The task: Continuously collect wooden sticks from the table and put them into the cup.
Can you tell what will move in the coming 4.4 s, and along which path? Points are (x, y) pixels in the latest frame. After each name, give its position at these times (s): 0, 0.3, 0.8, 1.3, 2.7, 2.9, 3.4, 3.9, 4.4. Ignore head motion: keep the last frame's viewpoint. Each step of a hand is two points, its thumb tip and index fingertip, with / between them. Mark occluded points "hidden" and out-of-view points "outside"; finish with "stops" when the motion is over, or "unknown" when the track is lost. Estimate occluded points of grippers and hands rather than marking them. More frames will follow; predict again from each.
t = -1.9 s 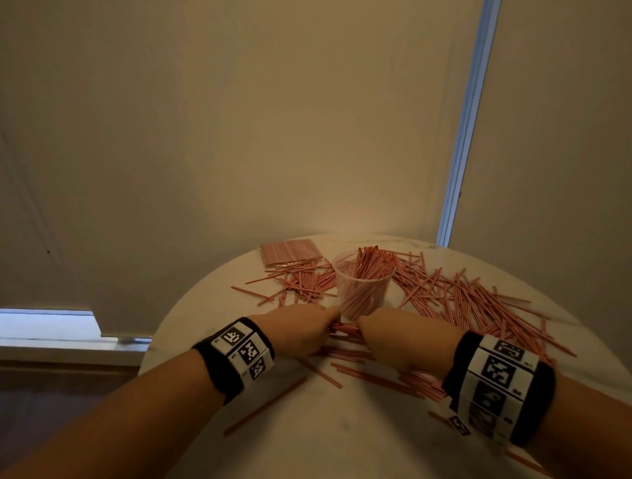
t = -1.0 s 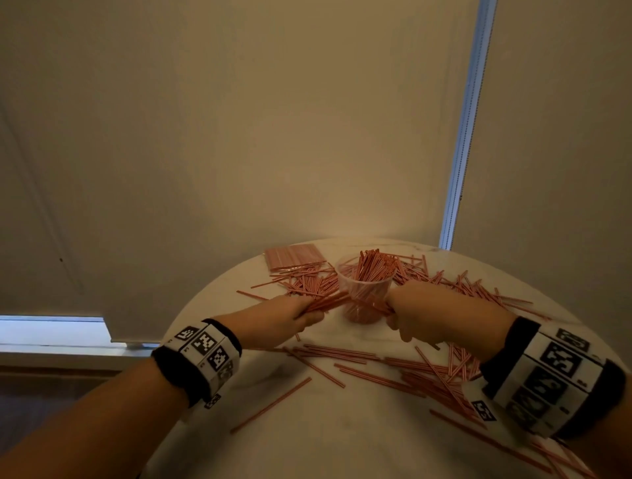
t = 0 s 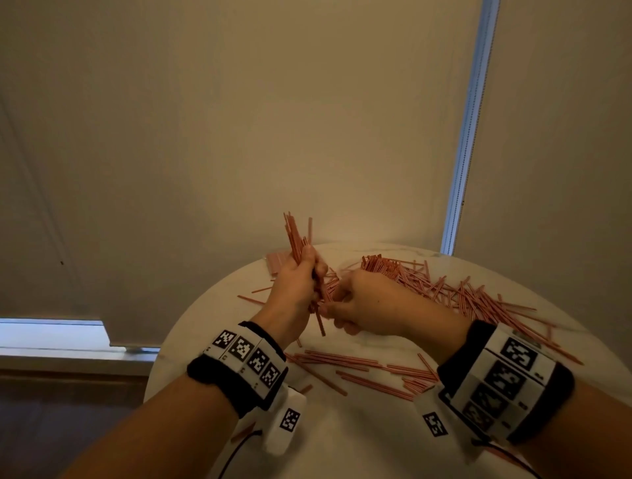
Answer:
bunch of red sticks: (306, 267) (314, 262) (346, 279) (338, 310) (354, 257) (356, 245) (364, 273) (362, 278) hidden
few red sticks: hidden hidden hidden hidden hidden hidden hidden (343, 360) (324, 358)
left hand: (308, 244)/(324, 262) (318, 236)/(322, 257) (371, 274)/(363, 294) (364, 265)/(368, 284) (345, 238)/(347, 253) (346, 223)/(348, 238) (379, 293)/(351, 254) (367, 305)/(324, 247) (276, 418)/(254, 387)
right hand: (318, 307)/(329, 317) (322, 318)/(318, 329) (340, 247)/(342, 248) (348, 233)/(344, 248) (355, 227)/(363, 242) (361, 220)/(373, 243) (356, 253)/(366, 258) (351, 260)/(361, 262) (321, 375)/(353, 354)

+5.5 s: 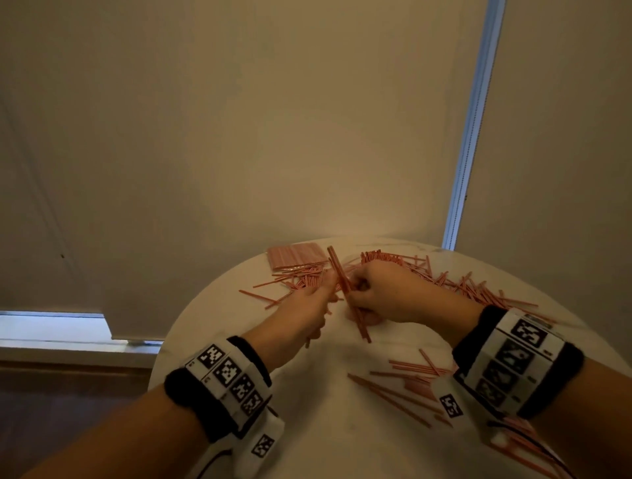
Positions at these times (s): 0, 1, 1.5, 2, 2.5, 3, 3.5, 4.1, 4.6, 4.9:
bunch of red sticks: hidden (452, 391) (450, 373) (366, 349) (351, 317) (351, 266) (319, 246) (343, 234) (309, 214) (332, 216)
left hand: (330, 269)/(340, 298) (406, 411)/(407, 362) (419, 385)/(418, 355) (326, 356)/(323, 343) (324, 327)/(327, 335) (349, 256)/(356, 270) (310, 216)/(320, 223) (340, 216)/(355, 225) (309, 189)/(321, 209) (341, 204)/(344, 228)
right hand: (346, 295)/(351, 300) (523, 452)/(497, 383) (482, 406)/(486, 393) (416, 345)/(419, 348) (418, 328)/(420, 333) (370, 280)/(378, 291) (328, 277)/(335, 281) (347, 219)/(348, 225) (330, 275)/(330, 275) (350, 244)/(349, 244)

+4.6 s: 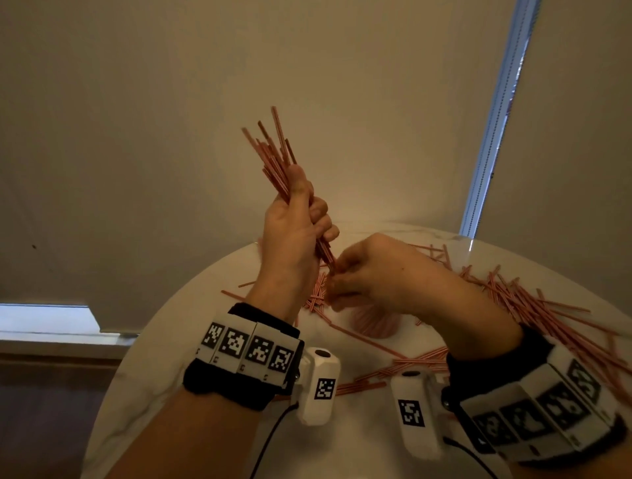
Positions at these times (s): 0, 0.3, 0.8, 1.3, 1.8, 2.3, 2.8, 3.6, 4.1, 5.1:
bunch of red sticks: (298, 202) (329, 205) (380, 250) (361, 256) (362, 262) (370, 239) (402, 233) (375, 274) hidden hidden
bunch of red sticks: hidden hidden hidden hidden hidden hidden hidden hidden (459, 383) (446, 387)
left hand: (297, 168)/(315, 195) (342, 188)/(346, 221) (405, 255)/(375, 278) (385, 266)/(376, 261) (390, 279)/(364, 181) (358, 214)/(358, 241) (393, 256)/(351, 232) (386, 317)/(381, 285) (462, 426)/(430, 339) (404, 396)/(411, 367)
right hand: (327, 286)/(327, 285) (355, 244)/(353, 242) (395, 170)/(385, 182) (353, 210)/(347, 220) (359, 228)/(378, 263) (382, 186)/(385, 208) (400, 195)/(411, 215) (361, 243)/(373, 250) (463, 305)/(477, 296) (528, 409)/(504, 369)

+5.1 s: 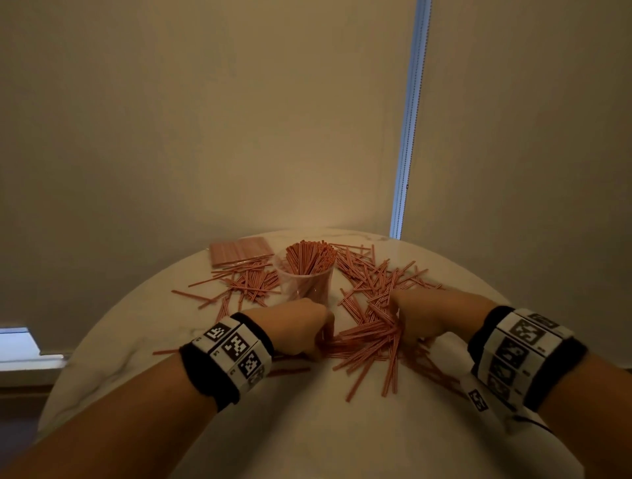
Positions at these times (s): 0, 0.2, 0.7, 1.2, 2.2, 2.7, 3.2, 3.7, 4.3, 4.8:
bunch of red sticks: (351, 344) (329, 336) (295, 295) (263, 279) (237, 244) (255, 233) (236, 229) (220, 211) (253, 208) (284, 235)
left hand: (321, 356)/(330, 335) (292, 336)/(299, 331) (283, 301)/(293, 306) (284, 250)/(284, 269) (224, 213)/(248, 229) (252, 193)/(275, 217) (222, 186)/(253, 217) (230, 175)/(229, 201) (271, 207)/(263, 227) (306, 241)/(288, 256)
right hand: (409, 354)/(397, 329) (402, 349)/(382, 311) (348, 351)/(355, 325) (351, 340)/(343, 335) (251, 261)/(264, 207) (254, 235)/(254, 237) (245, 239)/(251, 226) (243, 264)/(239, 262) (289, 192)/(287, 202) (279, 201)/(276, 218)

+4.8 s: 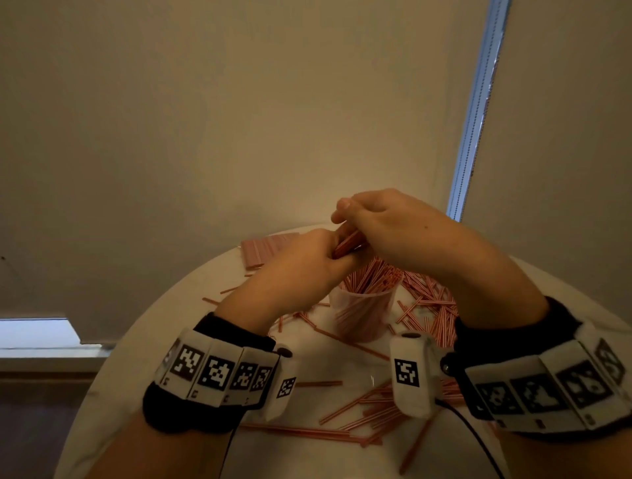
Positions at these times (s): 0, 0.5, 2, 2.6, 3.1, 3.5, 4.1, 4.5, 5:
bunch of red sticks: (346, 247) (352, 248) (359, 210) (369, 225) (352, 273) hidden hidden hidden hidden
bunch of red sticks: hidden hidden (367, 418) (367, 418) (367, 418) (367, 418) (379, 414) (373, 409) (412, 316)
left hand: (371, 253)/(348, 272) (363, 248)/(341, 227) (333, 206)/(337, 229) (345, 225)/(351, 250) (373, 307)/(347, 260) (345, 336)/(316, 308) (334, 418)/(340, 397) (323, 413)/(326, 391) (304, 356)/(314, 361)
right hand: (337, 200)/(330, 222) (351, 220)/(368, 250) (370, 175)/(369, 199) (368, 195)/(376, 209) (351, 259)/(350, 264) (371, 260)/(390, 259) (428, 410)/(410, 382) (409, 398)/(397, 382) (416, 343)/(422, 344)

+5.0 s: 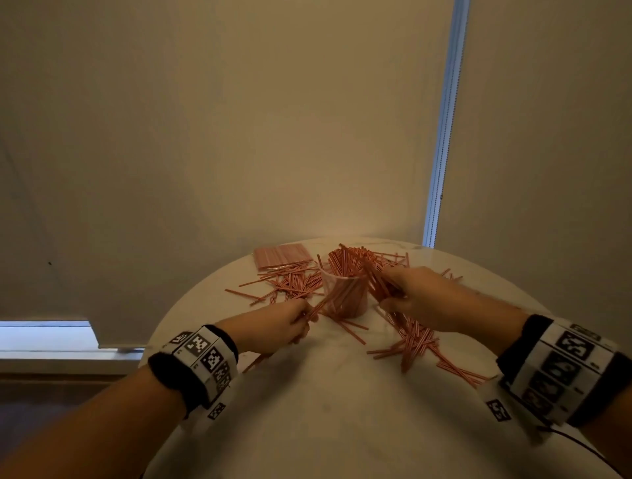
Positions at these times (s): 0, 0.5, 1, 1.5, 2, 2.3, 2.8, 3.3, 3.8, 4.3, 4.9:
bunch of red sticks: (375, 284) (345, 265) (311, 270) (298, 265) (320, 299) (286, 265) (317, 256) (366, 252) (347, 258) (337, 257) (349, 249)
left hand: (306, 317)/(312, 322) (354, 243)/(352, 258) (311, 237)/(324, 249) (300, 232)/(306, 249) (342, 266)/(342, 283) (280, 220)/(289, 240) (306, 230)/(319, 240) (367, 267)/(327, 237) (362, 278)/(337, 255) (360, 281)/(328, 255) (364, 278)/(327, 251)
right hand: (378, 303)/(381, 301) (343, 272)/(335, 264) (313, 275)/(314, 258) (309, 307)/(311, 308) (320, 238)/(322, 254) (315, 328)/(314, 302) (320, 271)/(319, 283) (390, 248)/(391, 255) (338, 244)/(338, 250) (348, 267)/(345, 267) (353, 236)/(345, 235)

